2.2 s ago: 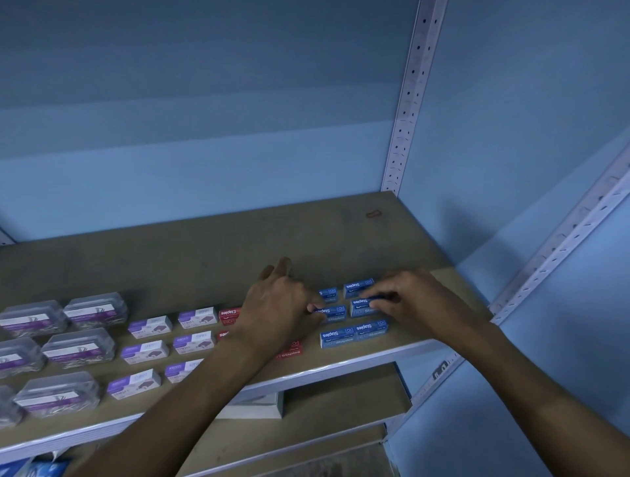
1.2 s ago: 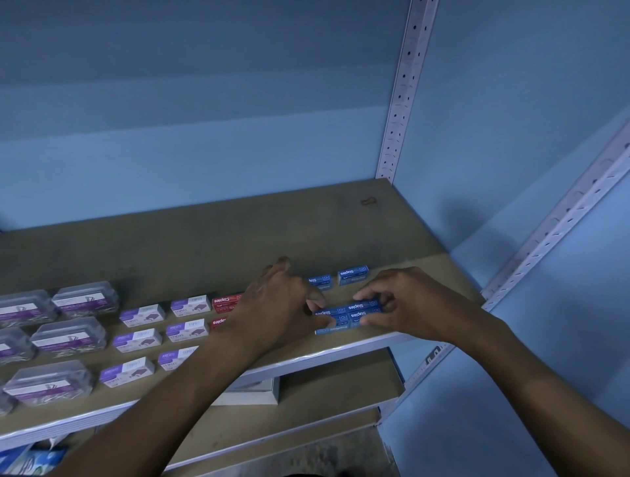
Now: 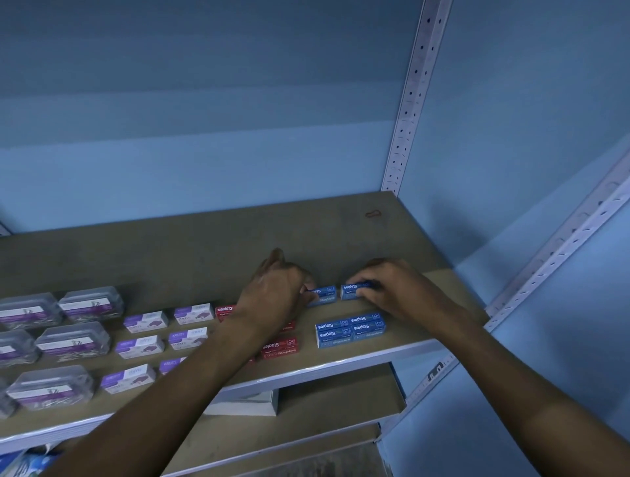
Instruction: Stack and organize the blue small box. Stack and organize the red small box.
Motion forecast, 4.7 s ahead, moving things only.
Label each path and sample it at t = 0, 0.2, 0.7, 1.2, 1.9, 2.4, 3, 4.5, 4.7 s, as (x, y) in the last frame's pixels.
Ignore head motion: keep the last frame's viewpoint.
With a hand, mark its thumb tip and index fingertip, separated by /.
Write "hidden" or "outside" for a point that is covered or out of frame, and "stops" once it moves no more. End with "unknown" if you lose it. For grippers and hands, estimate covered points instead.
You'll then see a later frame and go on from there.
small blue staples box: (323, 295) (330, 298) (335, 314) (331, 319) stops
small blue staples box: (355, 290) (361, 295) (365, 310) (363, 314) hidden hidden hidden hidden hidden
small red staples box: hidden hidden hidden hidden (231, 357) (231, 357) (231, 357) (243, 353) (244, 353)
small red staples box: (225, 332) (225, 332) (225, 332) (225, 332) (225, 332) (220, 334) (222, 339) (235, 343) (237, 344)
small red staples box: hidden hidden hidden hidden (273, 324) (272, 325) (273, 328) (279, 338) (279, 338)
left hand: (320, 291)/(314, 288) (326, 291)/(322, 288) (330, 309)/(331, 300) (344, 341)/(334, 314) (237, 318)/(241, 303) (229, 327)/(232, 318) (230, 335)/(239, 321) (245, 355)/(251, 329) (248, 356)/(251, 329)
right hand: (357, 289)/(346, 282) (362, 294)/(349, 283) (365, 308)/(354, 300) (364, 343)/(352, 309) (315, 304)/(305, 295) (275, 323)/(266, 315) (277, 322)/(267, 315) (275, 356)/(266, 330) (274, 355)/(266, 329)

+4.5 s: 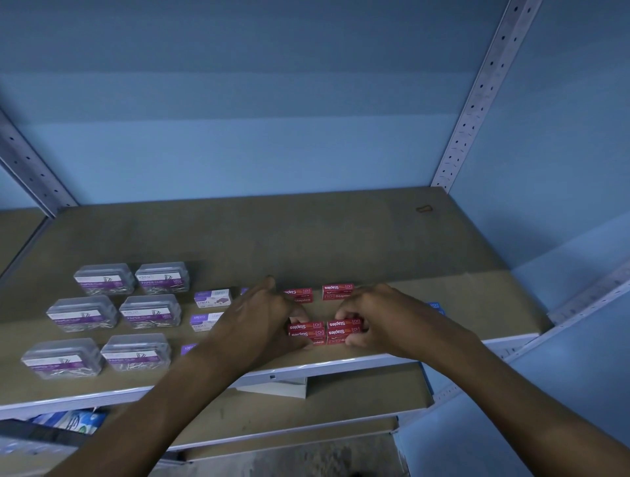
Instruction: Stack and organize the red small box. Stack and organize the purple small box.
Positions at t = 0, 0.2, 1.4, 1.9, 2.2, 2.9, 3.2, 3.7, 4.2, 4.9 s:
small red staples box: (298, 295) (298, 295) (307, 300) (310, 315) (313, 320) (309, 318) (303, 321) hidden hidden hidden
small red staples box: (338, 291) (338, 291) (339, 300) (342, 314) (340, 317) (343, 315) hidden hidden hidden hidden
small purple and white box: (205, 322) (205, 322) (205, 322) (205, 322) (205, 322) (205, 322) (209, 321) (216, 320) (213, 326) (211, 338)
small purple and white box: (255, 317) (255, 317) (255, 317) (255, 317) (255, 317) (255, 317) (255, 317) (252, 317) (248, 324) (245, 333)
left hand: (314, 338)/(316, 314) (316, 339)/(316, 314) (312, 299)/(307, 294) (317, 317)/(313, 309) (318, 316)/(318, 311) (324, 344)/(314, 308) (231, 312)/(232, 292) (208, 320)/(212, 307) (204, 322)/(209, 305) (203, 336)/(210, 330)
right hand: (340, 342)/(329, 316) (340, 341)/(329, 315) (338, 301)/(328, 291) (334, 320)/(329, 307) (333, 321)/(331, 315) (330, 347)/(325, 303) (290, 303)/(283, 279) (246, 314)/(242, 308) (245, 320)/(237, 311) (247, 325)/(242, 328)

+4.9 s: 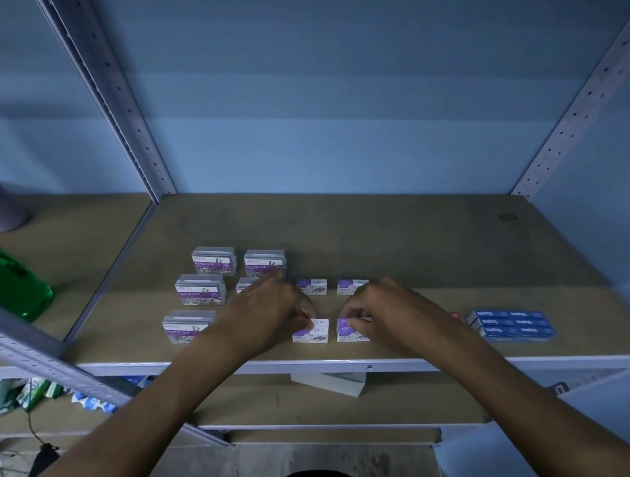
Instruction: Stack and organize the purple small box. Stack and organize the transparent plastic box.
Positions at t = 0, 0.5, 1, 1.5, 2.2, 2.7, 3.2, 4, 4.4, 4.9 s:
small purple and white box: (312, 286) (312, 286) (312, 286) (312, 286) (315, 283) (322, 306) (322, 314) (318, 313) stops
small purple and white box: (351, 286) (351, 286) (351, 286) (351, 286) (350, 284) (354, 306) (352, 314) (350, 313) hidden hidden
clear plastic paper clip box: (244, 285) (244, 285) (244, 285) (244, 285) (244, 285) (244, 285) (244, 285) (244, 285) (244, 285) (260, 293)
left hand: (313, 320)/(317, 316) (320, 335)/(323, 313) (328, 330)/(329, 312) (326, 308)/(323, 291) (310, 278)/(311, 277) (323, 300)/(323, 291) (316, 307)/(318, 309) (317, 323)/(318, 300) (204, 288)/(210, 267) (193, 292)/(203, 274)
right hand: (352, 315)/(344, 317) (356, 334)/(350, 317) (352, 331)/(345, 316) (349, 307)/(347, 291) (358, 280)/(343, 279) (362, 301)/(345, 300) (361, 309)/(343, 312) (333, 331)/(334, 296) (266, 297)/(265, 268) (254, 289)/(250, 281)

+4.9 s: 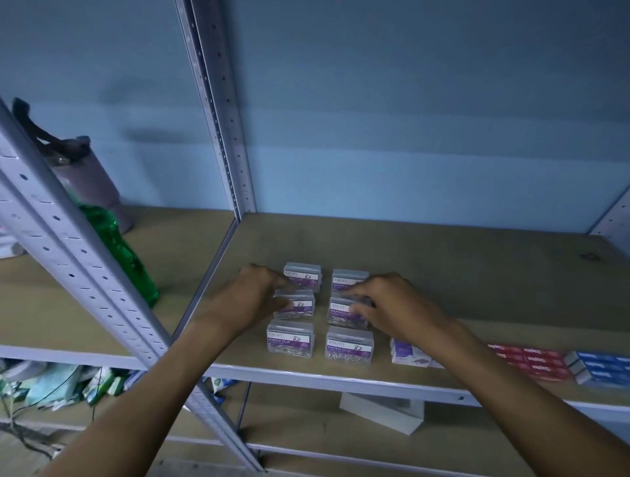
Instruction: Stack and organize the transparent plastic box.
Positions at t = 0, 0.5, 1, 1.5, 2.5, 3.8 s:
clear plastic paper clip box: (294, 304) (297, 318) (293, 319) (300, 321) stops
clear plastic paper clip box: (348, 311) (347, 322) stops
clear plastic paper clip box: (302, 276) (302, 276) (302, 276) (302, 276) (301, 277) (304, 306)
clear plastic paper clip box: (349, 281) (349, 281) (349, 281) (349, 281) (348, 283) (345, 309)
left hand: (291, 304)/(298, 287) (292, 319)/(303, 305) (296, 343)/(305, 302) (299, 341)/(308, 306) (303, 280)/(307, 258) (302, 306)/(311, 297)
right hand: (349, 306)/(343, 298) (345, 321)/(343, 314) (338, 359)/(334, 305) (338, 355)/(329, 307) (351, 287)/(339, 266) (348, 310)/(338, 296)

